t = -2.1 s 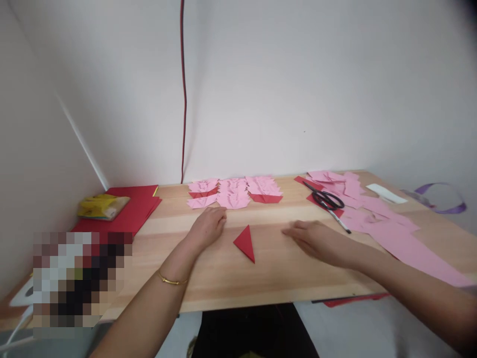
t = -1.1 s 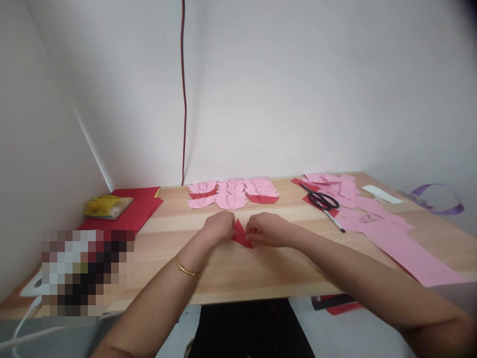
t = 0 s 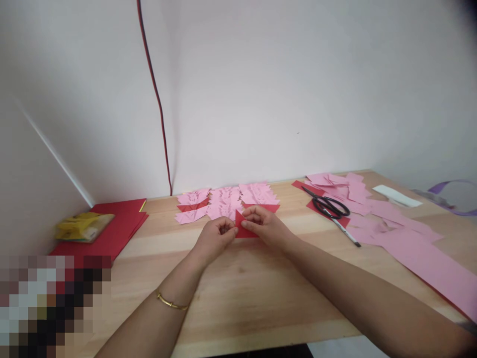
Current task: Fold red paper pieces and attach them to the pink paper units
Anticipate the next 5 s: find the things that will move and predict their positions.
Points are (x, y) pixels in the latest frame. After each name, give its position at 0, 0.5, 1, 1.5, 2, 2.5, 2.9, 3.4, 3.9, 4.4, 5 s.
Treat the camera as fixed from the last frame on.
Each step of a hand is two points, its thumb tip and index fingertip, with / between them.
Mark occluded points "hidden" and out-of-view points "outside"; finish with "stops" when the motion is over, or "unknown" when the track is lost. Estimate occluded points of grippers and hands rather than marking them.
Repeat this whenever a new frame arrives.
folded red paper piece: (244, 227) (236, 219) (233, 222) (232, 221) (238, 219) (238, 220) (237, 220) (239, 219) (238, 219) (236, 219) (243, 224)
left hand: (238, 229)/(233, 234) (242, 229)/(241, 223) (242, 229)/(245, 229) (240, 227)/(243, 227) (233, 221)/(230, 226) (235, 223)/(234, 226) (224, 213)/(226, 222) (238, 226)/(234, 230) (239, 226)/(239, 223) (230, 219)/(229, 223) (236, 224)/(235, 230)
right hand: (242, 224)/(244, 216) (242, 225)/(240, 218) (248, 214)/(245, 232) (247, 215)/(243, 231) (242, 224)/(241, 223) (240, 228)/(237, 228) (239, 226)/(237, 228) (241, 227)/(237, 225) (242, 226)/(240, 223) (241, 228)/(245, 228) (244, 219)/(250, 228)

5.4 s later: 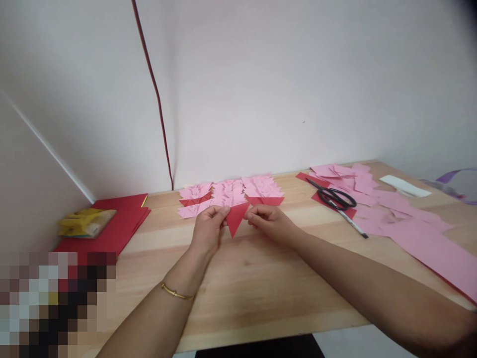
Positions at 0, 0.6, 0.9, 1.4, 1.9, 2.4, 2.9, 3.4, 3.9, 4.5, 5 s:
folded red paper piece: (236, 218) (241, 230) (244, 224) (236, 206) (237, 212) (239, 219) (240, 223) (246, 210) (240, 214) (239, 217) (240, 211)
left hand: (229, 208)/(228, 216) (242, 218)/(240, 224) (239, 217)/(237, 222) (240, 218)/(236, 218) (245, 224)/(245, 218) (235, 213)/(233, 215) (240, 222)/(240, 227) (213, 212)/(214, 212) (230, 212)/(229, 214) (231, 214)/(228, 216) (232, 210)/(230, 211)
right hand: (248, 214)/(251, 222) (247, 220)/(244, 222) (252, 208)/(254, 212) (250, 212)/(252, 215) (251, 212)/(252, 218) (250, 212)/(249, 213) (245, 222)/(244, 226) (257, 203)/(261, 207) (252, 210)/(251, 208) (261, 215)/(260, 217) (243, 219)/(248, 220)

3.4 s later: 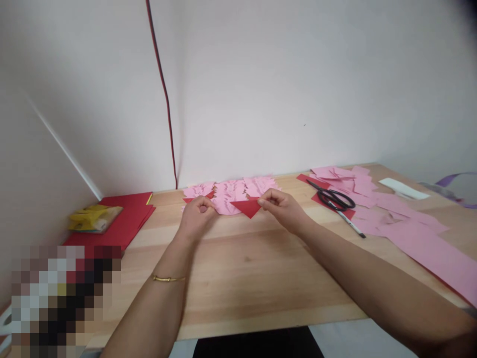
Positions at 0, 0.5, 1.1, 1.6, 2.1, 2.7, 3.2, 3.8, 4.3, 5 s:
folded red paper piece: (248, 208) (242, 212) (241, 215) (242, 209) (240, 208) (240, 208) (243, 209) (244, 208) (240, 207) (237, 205)
left hand: (216, 210)/(217, 209) (233, 210)/(232, 212) (233, 211)/(230, 214) (234, 207)/(232, 209) (239, 214)/(236, 217) (241, 215)/(237, 218) (241, 214)/(238, 216) (232, 205)/(230, 210) (243, 216)/(242, 212) (240, 213)/(241, 207)
right hand: (259, 202)/(262, 206) (253, 209)/(253, 207) (262, 213)/(262, 215) (245, 216)/(250, 217) (263, 197)/(266, 203) (266, 192)/(268, 200) (246, 218)/(244, 221) (246, 217)/(249, 223) (255, 204)/(258, 210) (257, 205)/(254, 195)

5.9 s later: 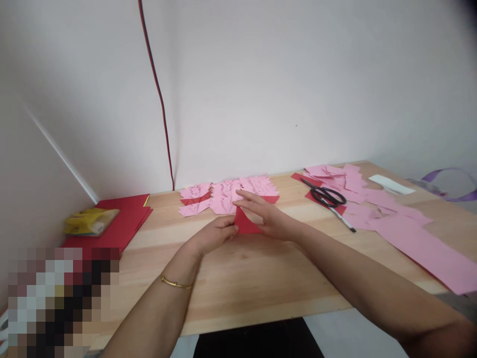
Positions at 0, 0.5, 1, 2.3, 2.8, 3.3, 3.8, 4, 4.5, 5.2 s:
folded red paper piece: (244, 224) (241, 222) (236, 219) (229, 211) (234, 211) (230, 213) (235, 217) (235, 218) (238, 214) (241, 214)
left hand: (241, 228)/(241, 234) (242, 223)/(246, 215) (232, 211)/(228, 216) (238, 212)/(235, 202) (236, 209)/(241, 207) (239, 214)/(243, 212) (239, 217)/(243, 216) (241, 218)/(244, 219) (247, 223)/(248, 219) (245, 222)/(244, 218)
right hand: (247, 223)/(234, 206) (247, 215)/(250, 218) (246, 231)/(260, 232) (242, 220)/(242, 220) (246, 212)/(252, 217) (246, 212)/(251, 218) (251, 210)/(246, 210) (250, 215)/(246, 217) (248, 213)/(250, 219) (250, 204)/(250, 216)

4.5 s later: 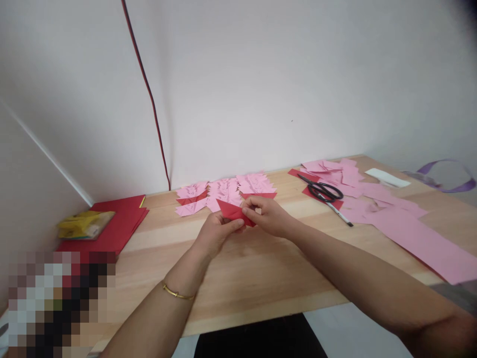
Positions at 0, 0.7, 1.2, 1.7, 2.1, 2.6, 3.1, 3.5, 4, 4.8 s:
folded red paper piece: (235, 213) (238, 213) (235, 212) (235, 210) (236, 207) (234, 208) (235, 210) (240, 215) (249, 226) (250, 226)
left hand: (244, 222)/(245, 217) (242, 220)/(241, 217) (243, 221)/(244, 217) (240, 213)/(242, 214) (244, 217)/(241, 224) (250, 225)/(249, 227) (250, 222)/(250, 222) (220, 202)/(220, 209) (245, 237)/(248, 242) (247, 238)/(248, 243)
right hand: (245, 211)/(247, 218) (246, 203)/(247, 214) (242, 211)/(245, 217) (243, 208)/(246, 215) (244, 205)/(249, 213) (243, 207)/(247, 214) (243, 208)/(247, 215) (246, 212)/(251, 218) (249, 218)/(245, 216) (265, 229)/(268, 231)

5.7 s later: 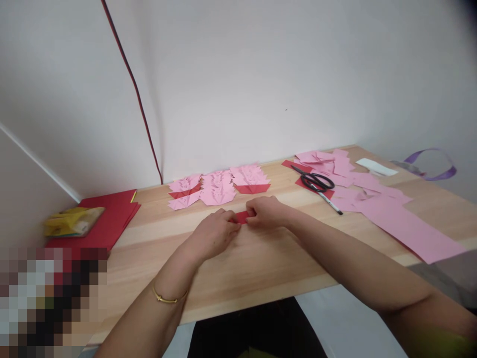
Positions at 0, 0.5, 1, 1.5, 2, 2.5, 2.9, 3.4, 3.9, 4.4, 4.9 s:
folded red paper piece: (241, 217) (241, 218) (239, 219) (242, 216) (240, 217) (238, 218) (238, 218) (236, 218) (237, 215) (231, 204) (227, 206)
right hand: (250, 219)/(254, 218) (255, 219)/(257, 218) (250, 220)/(253, 217) (250, 221)/(255, 219) (252, 220)/(256, 219) (253, 220)/(256, 219) (254, 220)/(257, 219) (253, 219)/(255, 216) (248, 217)/(240, 206) (240, 208)/(241, 207) (238, 202)/(239, 201)

